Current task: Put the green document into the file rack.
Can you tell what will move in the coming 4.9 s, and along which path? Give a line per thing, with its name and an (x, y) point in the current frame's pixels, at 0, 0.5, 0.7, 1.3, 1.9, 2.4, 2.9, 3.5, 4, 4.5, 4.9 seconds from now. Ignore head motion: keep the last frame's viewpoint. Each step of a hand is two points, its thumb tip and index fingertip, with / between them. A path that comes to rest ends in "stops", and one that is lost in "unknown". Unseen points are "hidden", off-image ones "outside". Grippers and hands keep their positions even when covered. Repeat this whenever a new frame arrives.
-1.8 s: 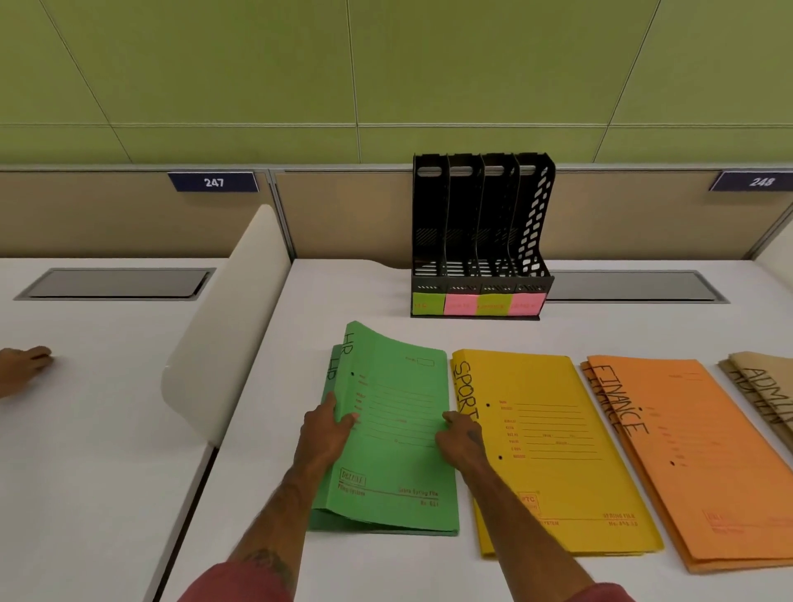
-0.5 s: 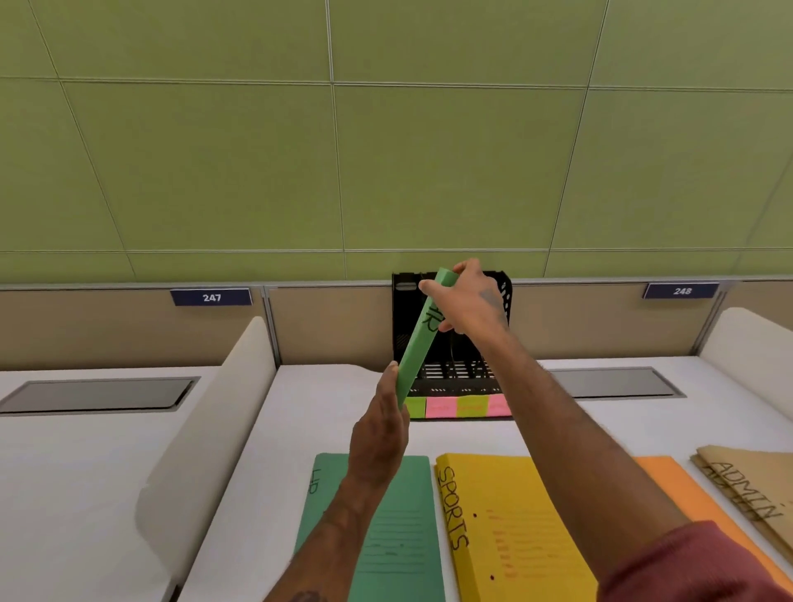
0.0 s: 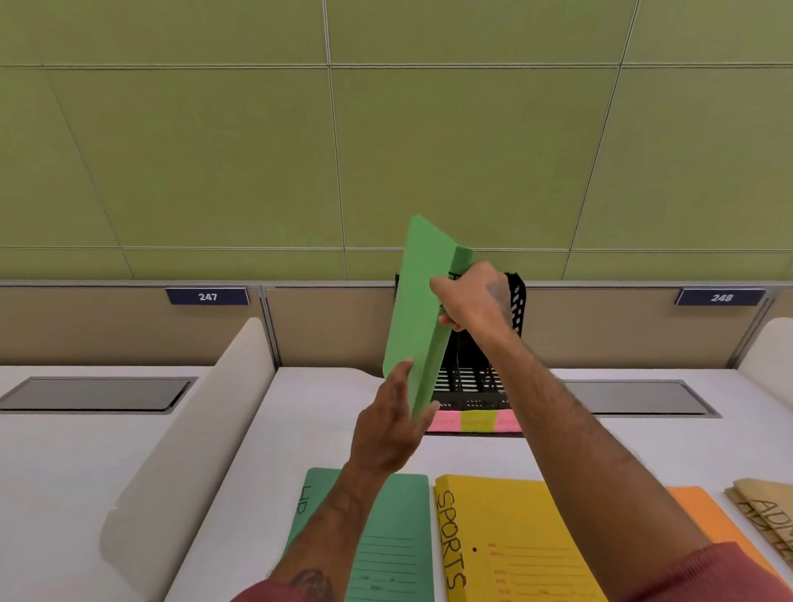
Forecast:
bright green HR folder: (421, 317) (418, 274) (412, 275) (398, 304) (393, 313) (392, 327) stops
dull green HR folder: (382, 552) (382, 552) (382, 552) (382, 552) (382, 552) (382, 552) (382, 552) (382, 552) (368, 591) (371, 592) (372, 583)
left hand: (434, 402)/(406, 358) (399, 418)/(383, 376) (402, 424)/(391, 379) (398, 434)/(391, 385) (391, 436)/(385, 386) (373, 433)/(356, 388) (344, 485)/(325, 434) (329, 574)/(310, 515) (315, 582)/(278, 559) (313, 568)/(298, 577) (311, 558)/(306, 546)
right hand: (441, 279)/(445, 294) (433, 261)/(433, 279) (422, 269)/(423, 283) (400, 300)/(406, 312) (379, 315)/(396, 328) (373, 374)/(405, 364) (356, 470)/(383, 428) (361, 564)/(395, 517) (375, 577)/(415, 560) (373, 563)/(418, 553) (367, 555)/(413, 547)

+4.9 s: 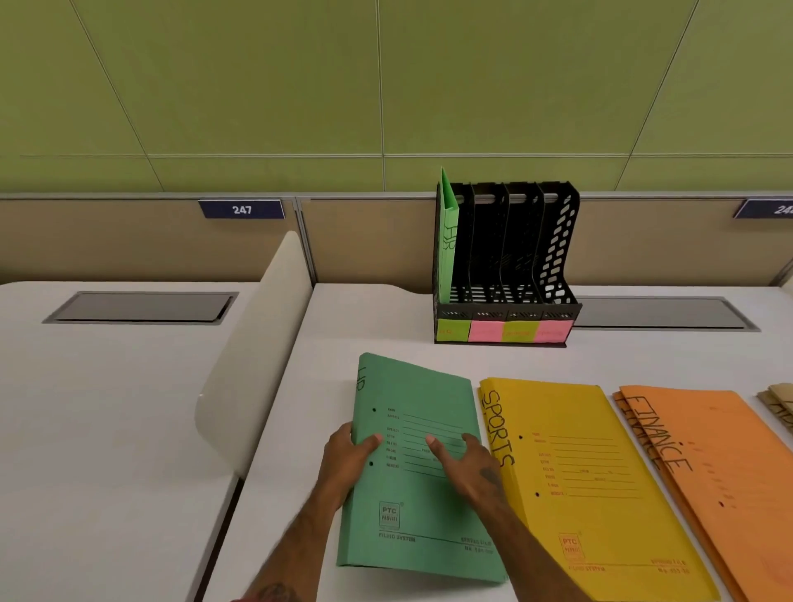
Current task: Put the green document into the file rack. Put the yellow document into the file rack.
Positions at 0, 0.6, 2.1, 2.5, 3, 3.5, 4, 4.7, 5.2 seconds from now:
dull green HR folder: (419, 465) (451, 334) (476, 192) (459, 212) (459, 233) stops
left hand: (379, 439)/(372, 430) (475, 329)/(465, 316) (440, 253)/(446, 197) (442, 259)/(445, 200) (439, 254)/(446, 200) (434, 256)/(447, 200) (466, 322)/(450, 277) (530, 406)/(502, 357) (574, 471)/(521, 418)
right hand: (429, 437)/(464, 434) (478, 205)/(518, 179) (495, 182)/(501, 160) (470, 201)/(478, 175) (461, 227)/(466, 213) (456, 252)/(476, 216) (491, 308)/(510, 279) (578, 406)/(584, 372) (602, 474)/(607, 439)

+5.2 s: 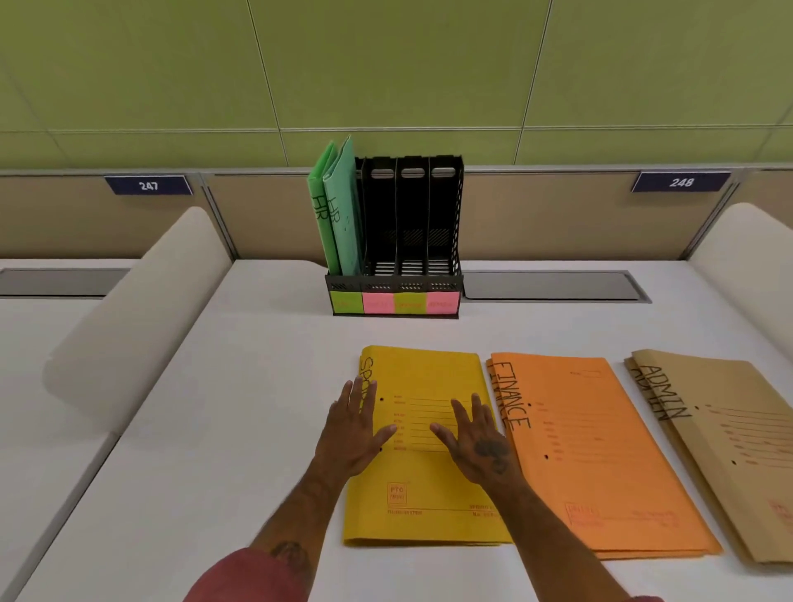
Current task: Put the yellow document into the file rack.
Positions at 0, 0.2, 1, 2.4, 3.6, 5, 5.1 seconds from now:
yellow SPORTS folder: (424, 441) (424, 441) (431, 445) (435, 265) (380, 160) (361, 193) (362, 196)
left hand: (395, 426)/(369, 380) (401, 441)/(369, 396) (396, 428)/(364, 426) (434, 329)/(412, 301) (333, 222)/(326, 164) (324, 233)/(323, 171) (323, 233)/(323, 171)
right hand: (434, 430)/(456, 400) (447, 436)/(469, 420) (471, 412)/(490, 428) (433, 216)/(447, 232) (358, 143)/(364, 158) (344, 186)/(349, 196) (345, 190)/(350, 203)

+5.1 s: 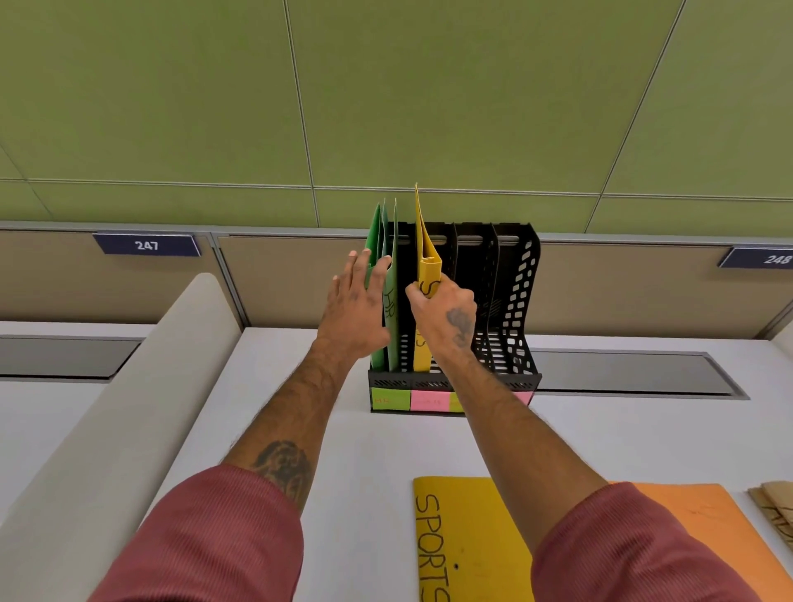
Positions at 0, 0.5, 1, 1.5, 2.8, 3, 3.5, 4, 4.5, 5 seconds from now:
yellow SPORTS folder: (425, 281) (425, 289) (428, 297) stops
yellow SPORTS folder: (475, 546) (475, 546) (475, 546) (475, 546) (485, 579) (488, 589) (501, 533) (523, 373) (527, 355) (512, 288)
left hand: (378, 331)/(384, 255) (382, 326)/(381, 255) (411, 381)/(374, 318) (465, 534)/(430, 465) outside/(433, 582) outside (517, 569)/(474, 533) (592, 513)/(541, 462) (578, 483)/(545, 425) (477, 328)/(461, 280)
right hand: (412, 280)/(419, 298) (405, 294)/(423, 310) (442, 394)/(481, 355) (522, 534)/(543, 468) outside outside (552, 545)/(564, 518) (594, 338)/(613, 341) (602, 311)/(640, 348) (584, 203)/(618, 246)

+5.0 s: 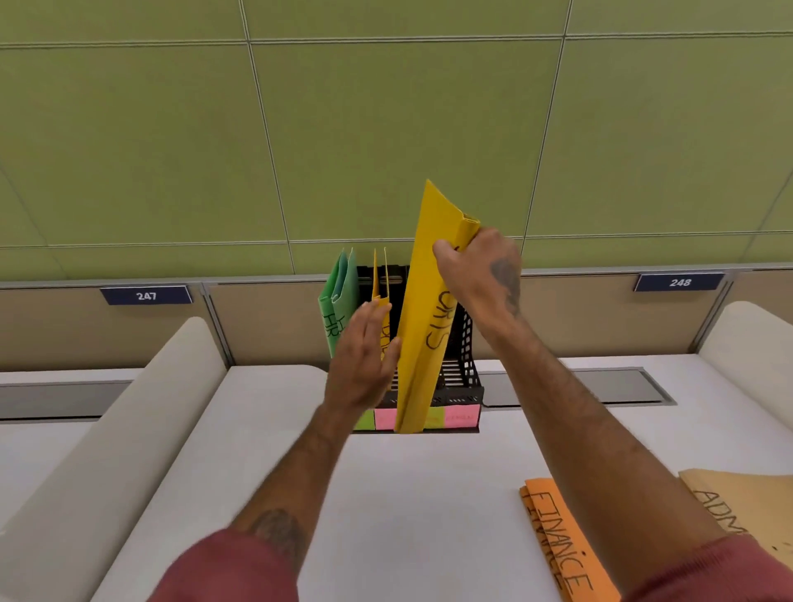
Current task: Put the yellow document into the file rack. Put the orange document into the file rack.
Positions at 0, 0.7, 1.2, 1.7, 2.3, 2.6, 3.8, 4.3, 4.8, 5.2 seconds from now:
yellow SPORTS folder: (430, 308) (398, 289) (395, 309) (396, 318) stops
orange FINANCE folder: (567, 552) (567, 552) (567, 552) (567, 552) (567, 552) (567, 552) (567, 552) outside outside (634, 598)
left hand: (398, 336)/(386, 302) (357, 341)/(371, 287) (356, 342)/(373, 288) (355, 341)/(372, 287) (365, 393)/(357, 333) (377, 435)/(357, 386) (580, 587)/(534, 522) (615, 601)/(566, 577) (654, 595)/(581, 556) (655, 587)/(593, 536)
right hand: (447, 241)/(463, 267) (397, 264)/(395, 280) (386, 292)/(391, 302) (379, 315)/(393, 314) (391, 399)/(415, 357) (405, 451)/(431, 396) (644, 572)/(644, 524) (683, 583)/(708, 581) (701, 553)/(722, 581) (700, 549)/(721, 582)

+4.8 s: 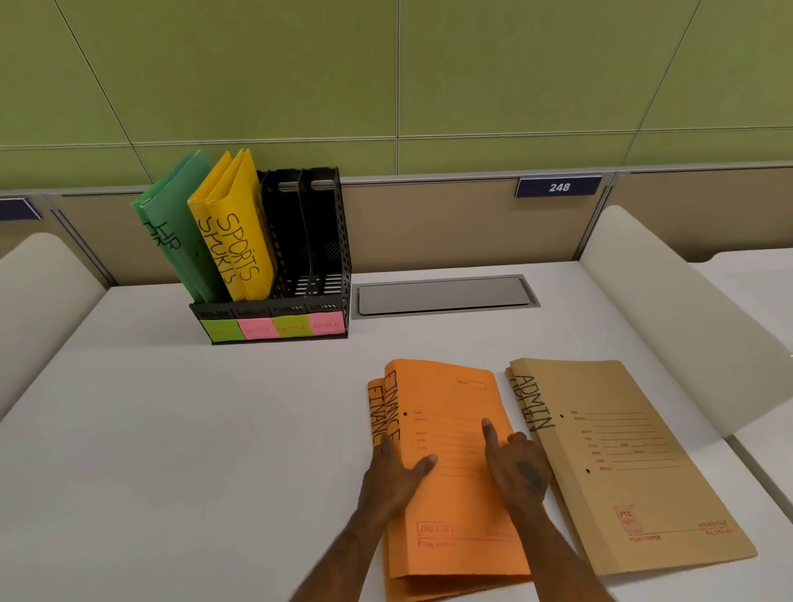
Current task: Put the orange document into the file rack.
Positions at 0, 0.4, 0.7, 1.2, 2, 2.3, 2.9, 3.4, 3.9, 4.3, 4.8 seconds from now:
orange FINANCE folder: (456, 465) (453, 463) (444, 417) (391, 286) (233, 220) (203, 176) (218, 168) (233, 203) (243, 220) (242, 223) (251, 228)
left hand: (435, 455)/(395, 431) (433, 448)/(400, 414) (429, 405)/(399, 374) (403, 354)/(364, 316) (290, 303)/(244, 253) (225, 238)/(202, 203) (221, 255)/(206, 188) (211, 256)/(202, 191) (209, 256)/(203, 194) (209, 255)/(202, 191) (215, 273)/(187, 212)
right hand: (489, 421)/(512, 443) (486, 418)/(509, 443) (444, 349)/(456, 362) (385, 218)/(403, 254) (251, 181)/(265, 209) (234, 129)/(250, 161) (232, 156)/(239, 181) (230, 191)/(241, 206) (237, 213)/(244, 227) (220, 224)/(257, 240) (253, 269)/(292, 248)

